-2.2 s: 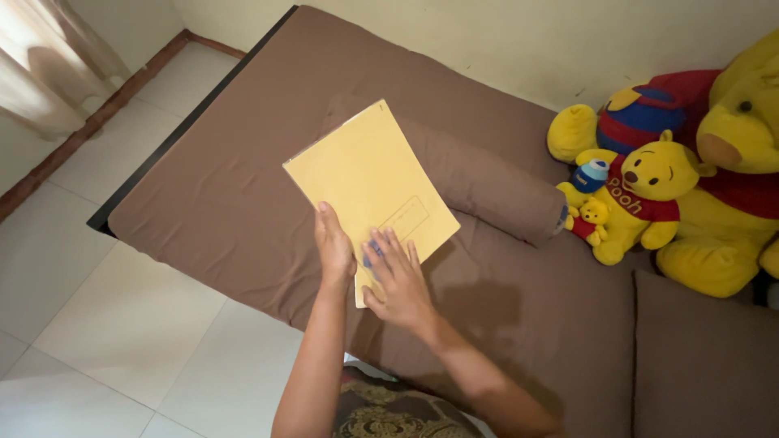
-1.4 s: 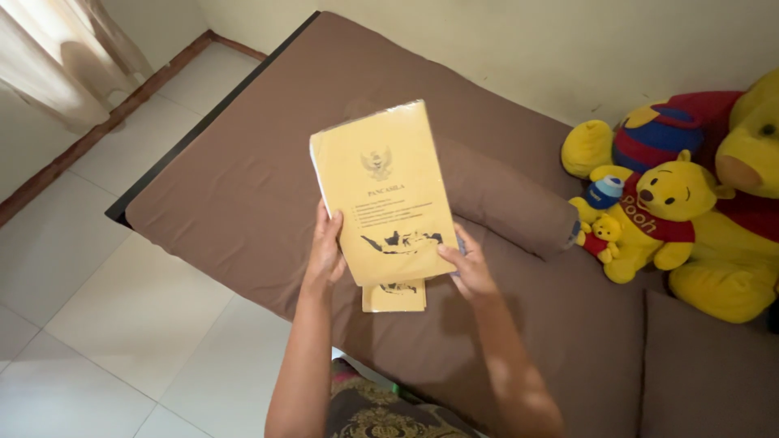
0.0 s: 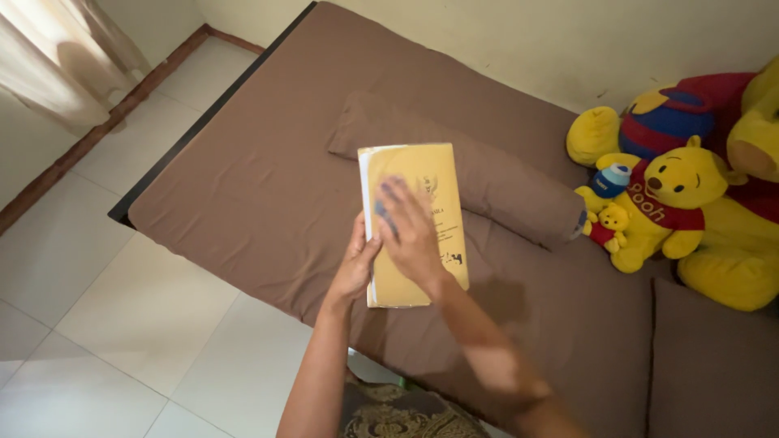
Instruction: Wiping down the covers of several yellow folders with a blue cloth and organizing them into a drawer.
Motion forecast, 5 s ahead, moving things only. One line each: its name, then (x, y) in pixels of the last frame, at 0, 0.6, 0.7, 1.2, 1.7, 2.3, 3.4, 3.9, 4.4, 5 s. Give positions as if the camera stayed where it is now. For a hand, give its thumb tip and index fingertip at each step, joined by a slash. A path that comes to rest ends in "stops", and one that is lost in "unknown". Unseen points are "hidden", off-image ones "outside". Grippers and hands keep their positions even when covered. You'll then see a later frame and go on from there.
yellow plastic-covered folder: (413, 224) (395, 200) (389, 206) (399, 198) (420, 232) (423, 241) (427, 243) (439, 241) (444, 242) (465, 219)
small blue cloth: (385, 212) (410, 228) (430, 218) (456, 217) (456, 173) (450, 160) (449, 170) (444, 181) (444, 181) (421, 201)
left hand: (380, 234)/(376, 205) (366, 221)/(362, 197) (367, 221)/(363, 198) (372, 212)/(366, 184) (391, 233)/(394, 207) (394, 239)/(399, 212) (401, 241)/(409, 218) (412, 206)/(411, 201) (418, 208)/(413, 202) (404, 202)/(407, 193)
right hand: (379, 219)/(375, 190) (408, 244)/(406, 217) (426, 229)/(430, 200) (451, 211)/(453, 190) (432, 166)/(432, 155) (430, 179)/(425, 159) (430, 191)/(436, 177) (428, 199)/(423, 189) (424, 198)/(421, 190) (410, 210)/(413, 196)

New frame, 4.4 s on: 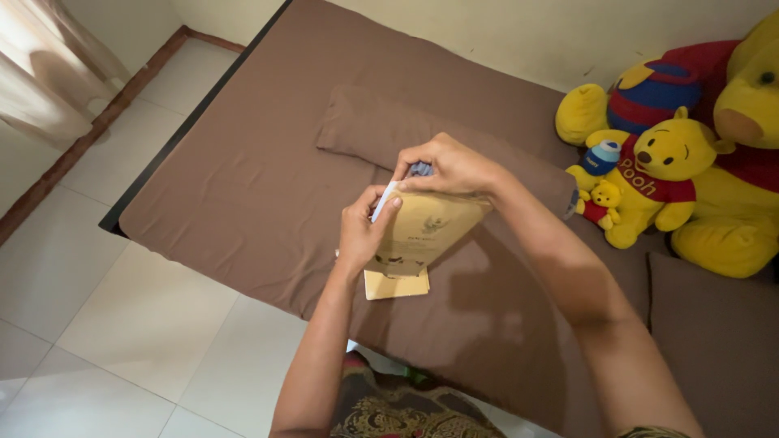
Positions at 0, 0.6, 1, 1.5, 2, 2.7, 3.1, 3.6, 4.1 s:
yellow plastic-covered folder: (425, 231) (446, 208) (414, 205) (411, 180) (438, 181) (453, 241) (488, 278) (527, 309) (561, 277)
small blue cloth: (420, 170) (397, 192) (458, 191) (447, 232) (475, 251) (466, 282) (530, 278) (534, 295) (601, 369)
left hand: (398, 199)/(393, 193) (384, 194)/(386, 184) (365, 185)/(371, 182) (345, 183)/(354, 181) (370, 183)/(359, 182) (416, 267)/(433, 240) (437, 293)/(460, 274) (485, 308)/(494, 315) (523, 288)/(543, 289)
right hand: (401, 188)/(398, 181) (387, 201)/(388, 187) (453, 192)/(472, 160) (457, 212)/(470, 198) (469, 240)/(473, 238) (475, 293)/(466, 255) (528, 282)/(541, 250) (521, 288)/(545, 259) (630, 362)/(635, 338)

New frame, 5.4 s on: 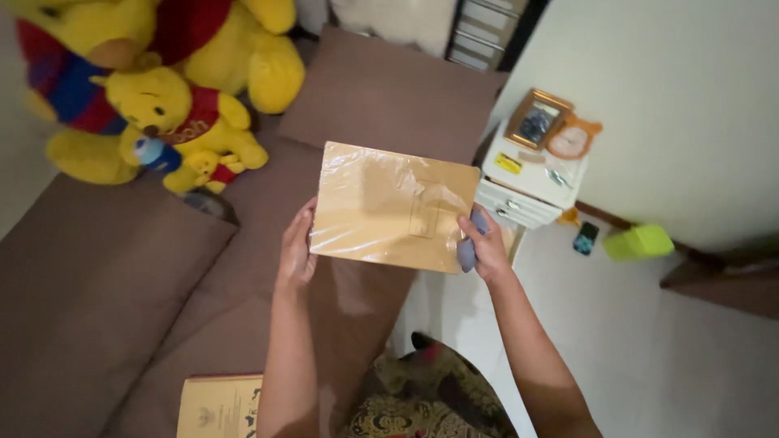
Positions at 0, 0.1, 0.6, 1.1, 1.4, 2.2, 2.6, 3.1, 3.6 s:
yellow plastic-covered folder: (394, 207) (401, 209) (457, 202) (511, 182) (526, 182) (544, 190) (547, 207) (535, 229) (529, 248)
small blue cloth: (470, 245) (475, 248) (529, 248) (580, 227) (594, 225) (604, 215) (604, 225) (581, 252) (567, 269)
left hand: (307, 210)/(321, 200) (325, 209)/(333, 195) (387, 195)/(392, 182) (444, 171)/(448, 161) (463, 171)/(466, 162) (492, 185)/(491, 180) (492, 203)/(496, 202) (490, 224)/(490, 220) (490, 241)/(490, 237)
right hand: (460, 218)/(462, 201) (466, 221)/(468, 206) (521, 219)/(524, 206) (574, 197)/(577, 188) (588, 197)/(591, 189) (599, 193)/(602, 188) (599, 207)/(600, 202) (579, 237)/(581, 231) (568, 256)/(573, 248)

